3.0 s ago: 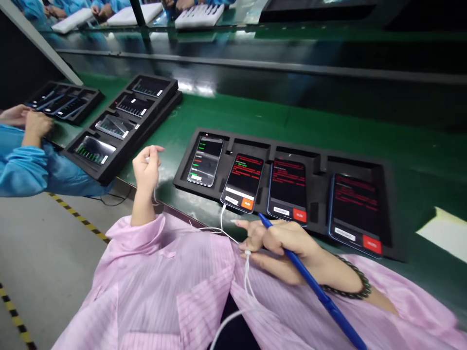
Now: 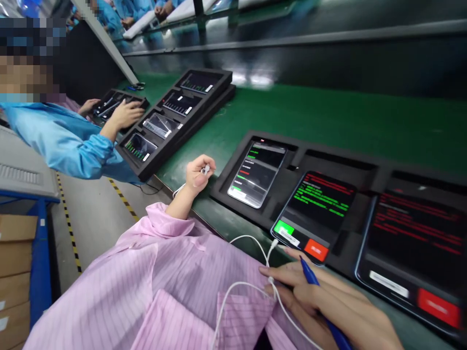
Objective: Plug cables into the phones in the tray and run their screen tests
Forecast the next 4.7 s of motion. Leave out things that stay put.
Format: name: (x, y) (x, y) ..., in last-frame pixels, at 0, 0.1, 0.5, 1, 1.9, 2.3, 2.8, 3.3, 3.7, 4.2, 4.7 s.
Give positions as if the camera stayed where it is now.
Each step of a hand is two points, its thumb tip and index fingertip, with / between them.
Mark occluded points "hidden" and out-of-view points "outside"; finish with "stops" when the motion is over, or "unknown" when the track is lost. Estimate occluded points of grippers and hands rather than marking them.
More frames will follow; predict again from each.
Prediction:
blue pen: (325, 309) (327, 315) (341, 332) (377, 328) (389, 306) (359, 300) (363, 280) outside outside outside outside
left hand: (212, 168)/(210, 170) (210, 170)/(210, 170) (207, 177)/(214, 168) (222, 158)/(217, 168) (225, 159)/(219, 167) (226, 161)/(221, 168) (227, 162)/(222, 168) stops
right hand: (274, 290)/(284, 304) (275, 292)/(280, 301) (275, 267)/(303, 271) (308, 281)/(336, 292) (334, 266)/(345, 256) (311, 264)/(315, 242) (328, 247)/(336, 232) (397, 298)/(376, 258) (353, 263)/(341, 292) (355, 259)/(342, 291) (403, 306)/(357, 281)

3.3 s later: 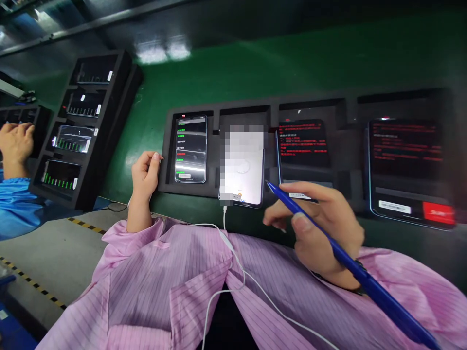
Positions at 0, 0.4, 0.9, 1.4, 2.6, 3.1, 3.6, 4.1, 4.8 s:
blue pen: (347, 261) (347, 243) (344, 240) (347, 247) (279, 218) (264, 214) (267, 209) (269, 206) (268, 235)
left hand: (159, 153)/(161, 162) (159, 154)/(161, 162) (159, 154)/(161, 162) (159, 153)/(161, 162) (164, 158)/(165, 159) (165, 157)/(165, 159) (164, 156)/(164, 159) (164, 156)/(163, 159) (150, 155)/(154, 162)
right hand: (294, 213)/(276, 190) (267, 200)/(272, 223) (266, 196)/(272, 222) (297, 218)/(274, 212) (250, 198)/(250, 179) (236, 202)/(242, 181) (239, 196)/(247, 176) (243, 191)/(250, 174) (230, 215)/(235, 203)

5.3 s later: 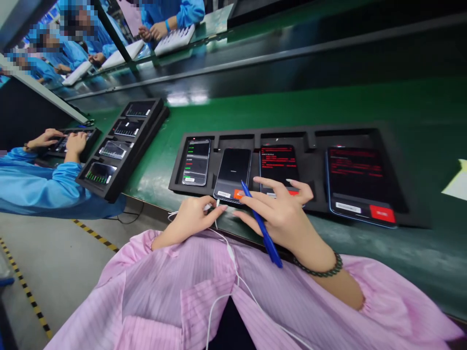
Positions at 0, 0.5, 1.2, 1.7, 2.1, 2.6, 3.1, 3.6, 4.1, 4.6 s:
blue pen: (261, 225) (248, 205) (322, 164) (305, 155) (311, 157) (319, 160) (322, 161) (329, 158) (330, 154) (332, 153)
white earphone cable: (231, 253) (232, 257) (256, 278) (262, 276) (273, 272) (301, 270) (299, 275) (300, 288) (305, 320) (303, 306)
smartphone: (233, 176) (234, 162) stops
left hand: (225, 207)/(215, 211) (232, 215)/(218, 229) (270, 209)/(270, 220) (273, 204)/(271, 216) (286, 216)/(271, 231) (293, 208)/(272, 226) (290, 206)/(269, 224) (292, 253)/(299, 247) outside (303, 315)/(313, 309)
right hand: (236, 204)/(239, 200) (241, 185)/(240, 188) (293, 159)/(295, 152) (281, 154)/(282, 150) (281, 158)/(282, 150) (286, 159)/(284, 151) (289, 162)/(287, 154) (294, 174)/(292, 146) (295, 172)/(295, 144) (296, 170)/(297, 145)

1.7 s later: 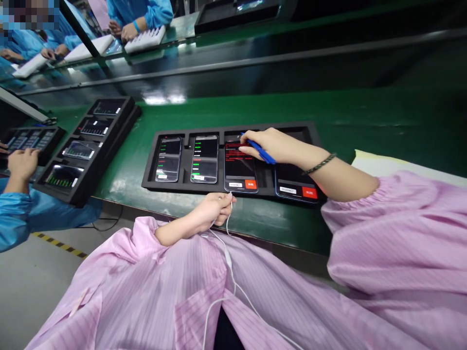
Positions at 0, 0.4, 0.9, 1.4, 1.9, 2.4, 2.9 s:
blue pen: (258, 150) (262, 152) (268, 153) (270, 155) (273, 151) (274, 148) (275, 147)
white earphone cable: (228, 257) (235, 251) (254, 245) (253, 249) (251, 259) (255, 284) (256, 274)
left hand: (235, 193)/(233, 203) (244, 202)/(234, 216) (246, 194)/(234, 212) (245, 192)/(232, 210) (245, 231)/(251, 225) (265, 305)/(265, 311) (255, 280)/(263, 275)
right hand: (240, 150)/(242, 147) (240, 153)/(242, 146) (244, 154)/(244, 148) (246, 156)/(245, 150) (248, 166)/(248, 142) (250, 164)/(250, 141) (251, 163)/(252, 141)

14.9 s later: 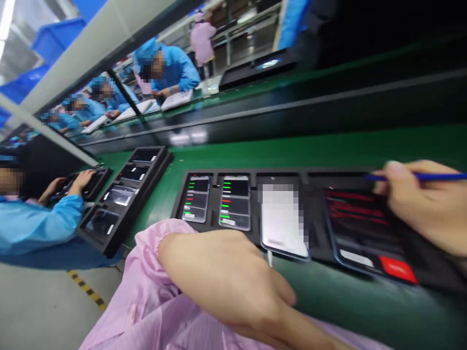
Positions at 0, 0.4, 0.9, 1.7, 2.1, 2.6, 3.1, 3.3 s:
blue pen: (420, 177) (463, 248) (325, 255) (375, 297) (361, 309) (332, 287) (436, 254) outside
white earphone cable: (271, 261) outside outside outside outside outside outside outside
left hand: (296, 341)/(322, 345) (301, 320)/(281, 290) (286, 269)/(259, 272) (284, 264)/(264, 277) (285, 269)/(264, 274) (274, 256)/(263, 268) (344, 301)/(330, 317) (350, 291)/(350, 315)
right hand: (388, 166)/(378, 184) (347, 214)/(330, 214) (291, 224)/(281, 224) (312, 243)/(310, 250) (307, 260)/(303, 263) (291, 257)/(295, 256) (366, 212)/(373, 209) (397, 190)/(398, 193)

